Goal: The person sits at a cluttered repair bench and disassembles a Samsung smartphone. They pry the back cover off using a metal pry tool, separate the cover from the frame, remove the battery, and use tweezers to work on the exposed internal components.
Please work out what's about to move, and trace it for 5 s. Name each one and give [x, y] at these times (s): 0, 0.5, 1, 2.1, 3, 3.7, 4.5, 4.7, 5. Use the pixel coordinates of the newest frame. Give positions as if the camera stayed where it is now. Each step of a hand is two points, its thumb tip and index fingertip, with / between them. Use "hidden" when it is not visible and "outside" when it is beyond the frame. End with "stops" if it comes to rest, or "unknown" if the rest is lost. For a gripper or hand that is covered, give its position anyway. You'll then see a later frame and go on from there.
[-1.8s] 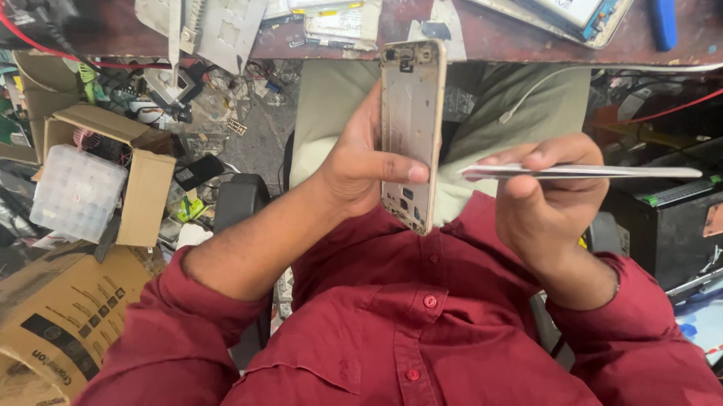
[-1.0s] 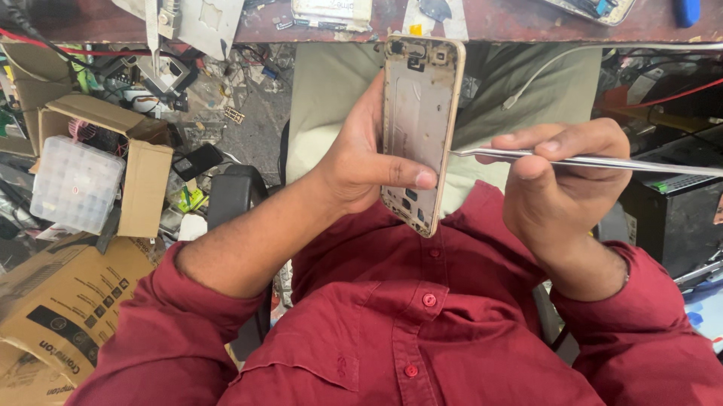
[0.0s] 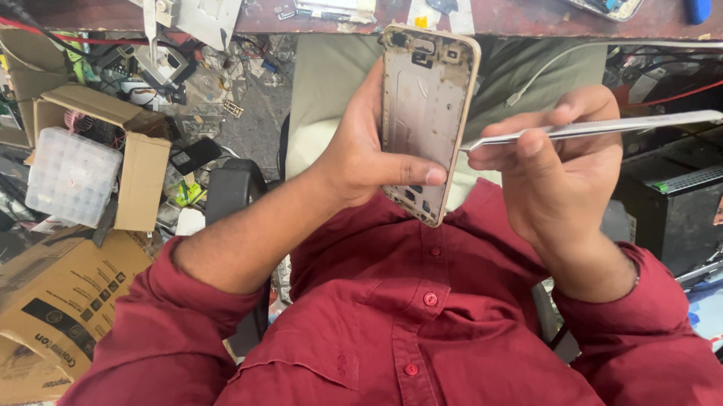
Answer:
Samsung phone frame with circuit board and battery: [427, 122] [414, 136] [422, 135] [298, 79] [315, 101] [312, 102] [336, 115] [390, 140] [410, 137]
gold phone back cover: [461, 130] [448, 143] [456, 143] [343, 85] [354, 113] [331, 109] [363, 124] [421, 155] [434, 168]
steel tweezers with bent tip: [593, 127] [589, 143] [593, 152] outside outside stops
left hand: [440, 178]/[430, 61] [425, 190]/[415, 78] [433, 188]/[423, 77] [327, 108]/outside [337, 121]/[326, 26] [315, 113]/[319, 57] [347, 131]/[351, 74] [402, 159]/[405, 93] [425, 150]/[428, 81]
right hand: [538, 132]/[564, 117] [533, 152]/[572, 132] [526, 152]/[576, 138] outside outside [463, 164]/[484, 164] [591, 138]/[595, 136] [553, 156]/[573, 160] [394, 155]/[381, 129]

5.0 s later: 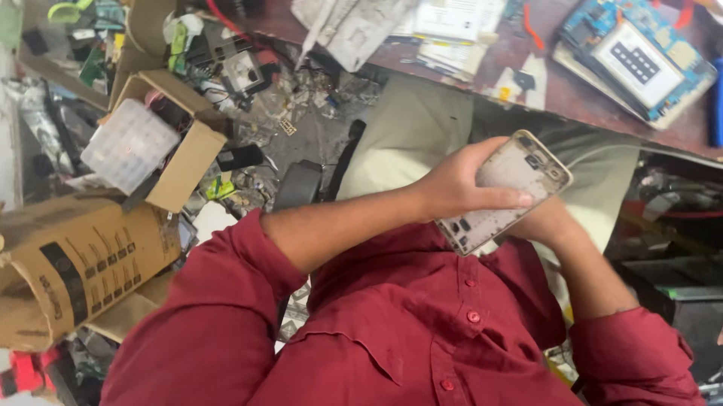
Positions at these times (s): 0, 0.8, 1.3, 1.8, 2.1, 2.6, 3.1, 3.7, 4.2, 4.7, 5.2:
Samsung phone frame with circuit board and battery: [505, 189] [294, 158] [316, 114] [316, 188] [377, 161] [423, 137] [420, 133] [424, 141] [433, 150] [434, 145] [434, 143]
gold phone back cover: [520, 218] [297, 157] [321, 113] [320, 188] [381, 160] [440, 139] [436, 133] [436, 143] [448, 153] [451, 151] [451, 147]
steel tweezers with fine tip: [317, 28] [317, 28] [317, 28] [376, 81] [576, 65] [601, 163] [594, 115] [591, 136] [559, 186] [548, 190] [547, 189]
left hand: [521, 201]/[528, 152] [267, 81]/[313, 94] [306, 29]/[323, 51] [322, 124]/[333, 137] [366, 103]/[398, 123] [417, 85]/[434, 77] [415, 76]/[436, 80] [424, 84]/[441, 93] [439, 96]/[452, 95] [441, 99]/[449, 94] [440, 95]/[449, 87]
right hand: [473, 202]/[467, 179] [280, 96]/[279, 58] [317, 110]/[303, 81] [381, 98]/[351, 86] [541, 65]/[528, 55] [533, 169]/[620, 126] [536, 133]/[618, 86] [519, 159]/[599, 127] [481, 182]/[551, 172] [477, 181]/[541, 174] [478, 179]/[542, 173]

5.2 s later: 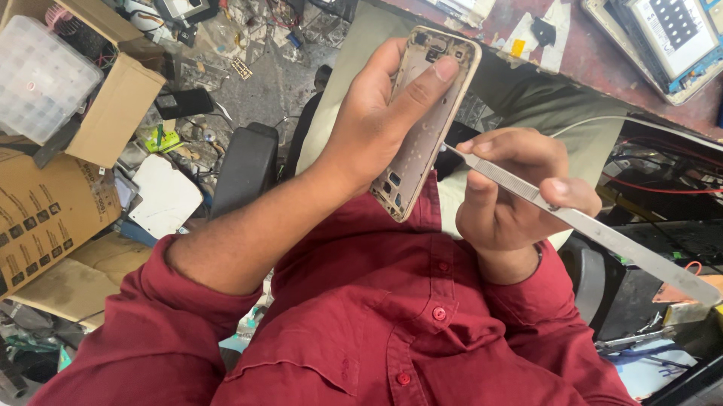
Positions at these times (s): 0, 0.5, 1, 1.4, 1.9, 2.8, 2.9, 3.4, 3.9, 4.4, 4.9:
Samsung phone frame with circuit board and battery: [425, 124] [421, 115] [421, 115] [418, 117] [417, 111] [428, 116] [430, 118] [419, 106] [430, 104] [436, 102] [436, 107]
gold phone back cover: [444, 131] [442, 124] [443, 120] [438, 122] [438, 117] [448, 126] [451, 128] [444, 117] [451, 122] [453, 123] [453, 129]
steel tweezers with fine tip: [582, 222] [571, 204] [594, 192] [588, 191] [563, 199] [567, 209] [576, 202] [603, 176] [555, 87] [549, 84] [521, 85]
left hand: [439, 69]/[446, 56] [439, 67]/[429, 51] [441, 59]/[433, 51] [434, 61]/[431, 48] [432, 64]/[424, 52] [451, 80]/[422, 48] [457, 74]/[428, 54] [444, 55]/[413, 22] [456, 94]/[403, 20] [468, 92]/[406, 34] [471, 91]/[412, 35]
right hand: [474, 173]/[548, 175] [464, 156]/[516, 158] [500, 166]/[549, 155] [480, 160]/[531, 152] [466, 155]/[510, 155] [463, 157]/[503, 163] [472, 162]/[510, 163] [517, 150]/[548, 148] [438, 148]/[491, 142] [443, 137]/[483, 135] [456, 145]/[480, 124]

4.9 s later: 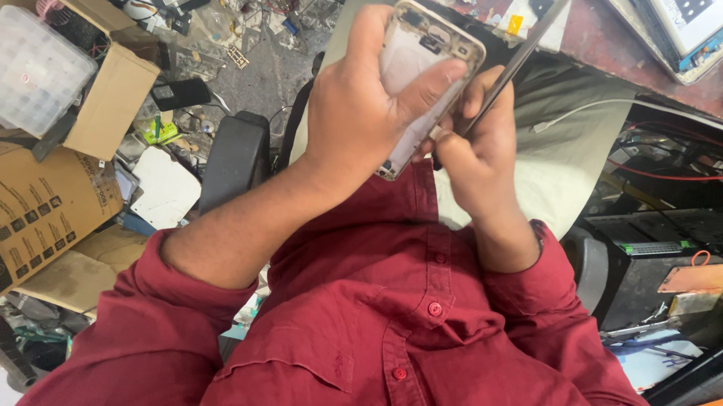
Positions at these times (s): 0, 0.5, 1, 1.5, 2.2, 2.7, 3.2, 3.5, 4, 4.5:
Samsung phone frame with circuit board and battery: [423, 90] [409, 79] [405, 71] [419, 103] [416, 104] [423, 112] [419, 106] [416, 99] [419, 99] [420, 85]
gold phone back cover: [441, 113] [432, 92] [429, 91] [439, 114] [437, 112] [441, 122] [440, 117] [438, 114] [445, 111] [446, 103]
steel tweezers with fine tip: [514, 65] [550, 62] [674, 33] [656, 51] [628, 80] [627, 138] [609, 143] [595, 149] [605, 149] [581, 60]
small card tray with white card: [436, 133] [466, 101] [502, 61] [515, 30] outside stops
left hand: [458, 72]/[397, 12] [443, 53]/outside [438, 34]/outside [450, 38]/[438, 42] [440, 35]/[450, 39] [450, 51]/[445, 50] [444, 52]/[434, 50] [448, 54]/[418, 36] [448, 47]/[416, 12] [448, 70]/outside
right hand: [447, 131]/[472, 107] [433, 110]/[496, 112] [523, 48]/[594, 68] outside [568, 71]/[582, 67] [522, 118]/[573, 105] [500, 108]/[544, 101] [495, 106]/[532, 108] [530, 109]/[561, 109] [446, 109]/[504, 104]

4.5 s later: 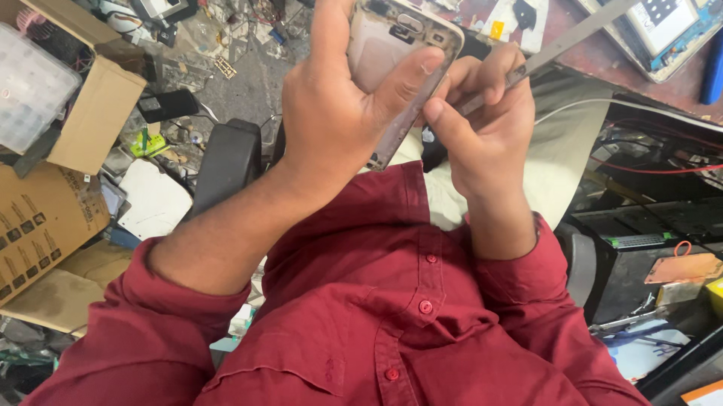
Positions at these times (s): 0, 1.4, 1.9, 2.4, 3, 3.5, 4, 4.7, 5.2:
Samsung phone frame with circuit board and battery: [401, 81] [397, 80] [389, 72] [403, 108] [404, 111] [408, 107] [459, 96] [390, 192] [392, 192]
gold phone back cover: [427, 98] [419, 97] [412, 87] [424, 115] [452, 117] [442, 103] [446, 109] [388, 193] [390, 193]
steel tweezers with fine tip: [554, 51] [536, 51] [644, 30] outside outside outside outside hidden hidden
SIM tray with red and white card: hidden [437, 81] [525, 27] outside stops
left hand: [427, 65]/outside [430, 62]/[368, 8] [421, 38]/outside [428, 47]/[427, 55] [408, 55]/[454, 87] [336, 28]/[437, 46] [404, 69]/[401, 48] [268, 148]/[321, 128] [289, 154]/[328, 120]
right hand: [428, 106]/[484, 99] [434, 93]/[487, 92] [542, 21]/[610, 23] outside outside [584, 56]/[651, 19] [472, 97]/[460, 65] [387, 155]/[357, 176] [385, 155]/[360, 176]

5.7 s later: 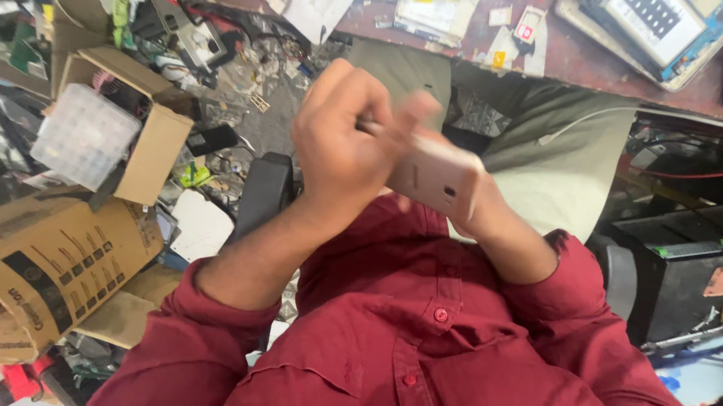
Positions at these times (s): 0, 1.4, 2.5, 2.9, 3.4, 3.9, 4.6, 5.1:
Samsung phone frame with circuit board and battery: [429, 164] [438, 189] [431, 106] [439, 97] [465, 112] [490, 106] [491, 107] [478, 109]
gold phone back cover: [427, 174] [433, 192] [412, 133] [409, 135] [395, 148] [349, 120] [396, 134] [391, 130]
left hand: [431, 107]/[374, 122] [478, 232]/[395, 148] [461, 139]/[402, 90] [450, 130]/[401, 87] [423, 146]/[376, 91] [271, 43]/[340, 37] [363, 61]/[400, 57] [356, 56]/[397, 67]
right hand: [421, 174]/[393, 131] [408, 184]/[424, 160] [467, 147]/[405, 113] [473, 130]/[416, 102] [530, 109]/[437, 92] [568, 88]/[469, 86] [594, 78]/[451, 82] [585, 81]/[443, 86]

